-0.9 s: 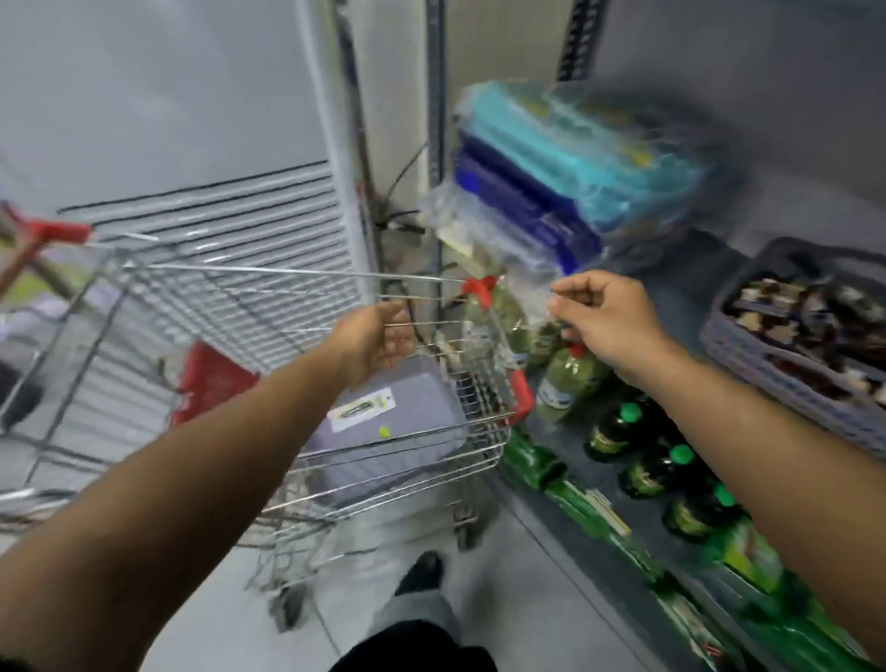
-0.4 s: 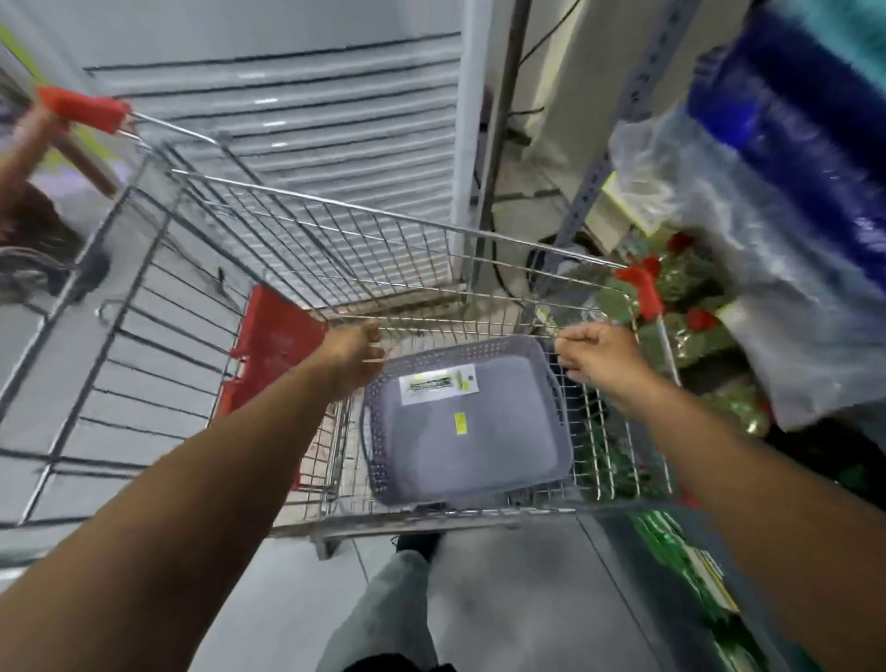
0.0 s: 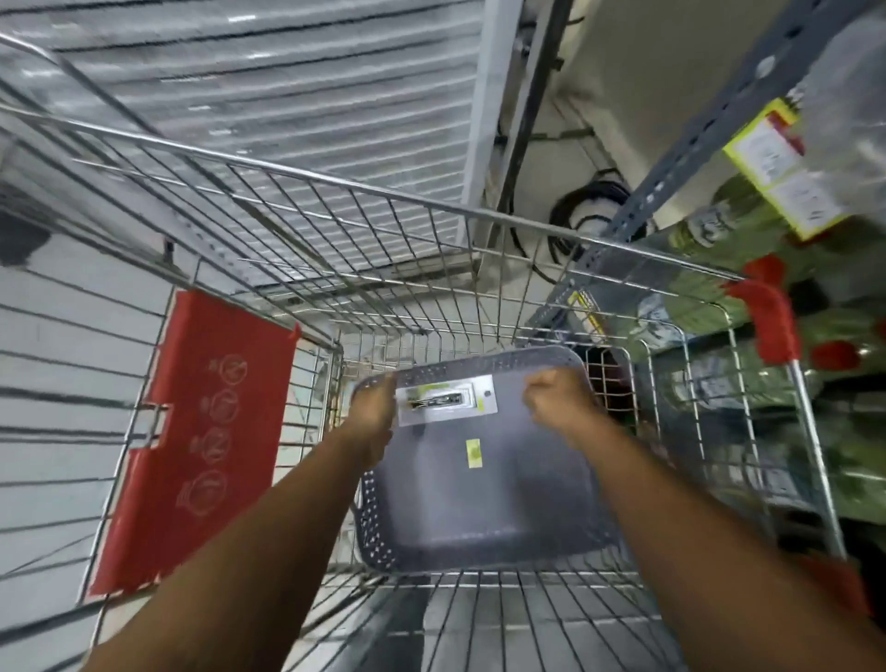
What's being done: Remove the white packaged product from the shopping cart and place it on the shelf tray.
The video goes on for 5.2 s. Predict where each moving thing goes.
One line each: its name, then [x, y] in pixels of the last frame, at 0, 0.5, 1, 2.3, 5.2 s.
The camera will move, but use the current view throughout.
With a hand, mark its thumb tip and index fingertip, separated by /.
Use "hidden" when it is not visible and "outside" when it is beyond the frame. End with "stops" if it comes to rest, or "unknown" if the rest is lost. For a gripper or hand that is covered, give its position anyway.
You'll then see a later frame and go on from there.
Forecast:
white carded nail clipper pack: [446, 399] [443, 404] [523, 403] hidden hidden
left hand: [392, 375]/[404, 394] [400, 407]/[417, 401] [452, 431]/[456, 431] unknown
right hand: [526, 397]/[520, 400] [485, 397]/[479, 401] [599, 366]/[593, 343] unknown

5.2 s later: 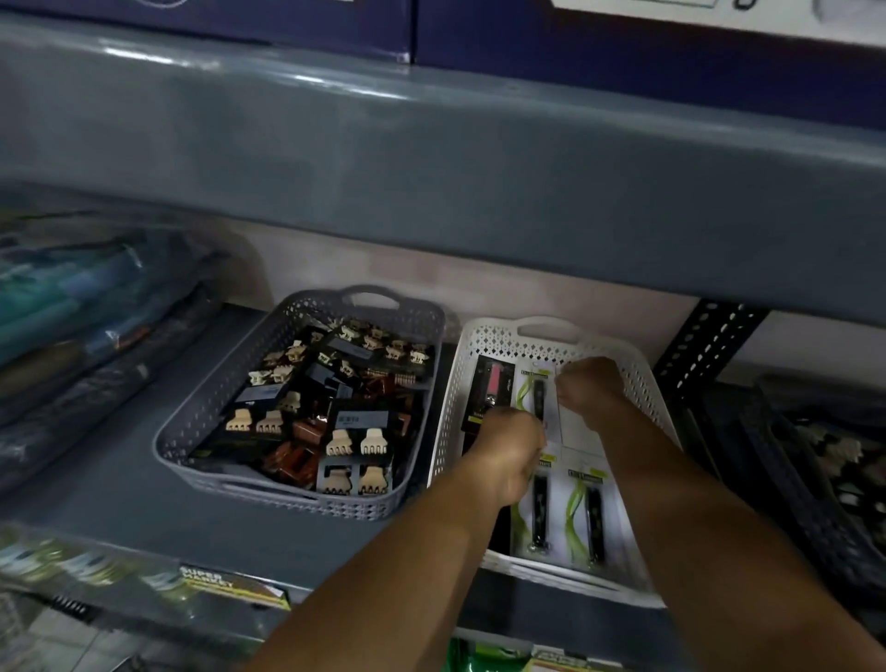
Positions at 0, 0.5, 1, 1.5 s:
right hand: [567, 380]/[562, 385] [566, 381]/[564, 377] [581, 373]/[578, 372] [640, 375]/[634, 378]

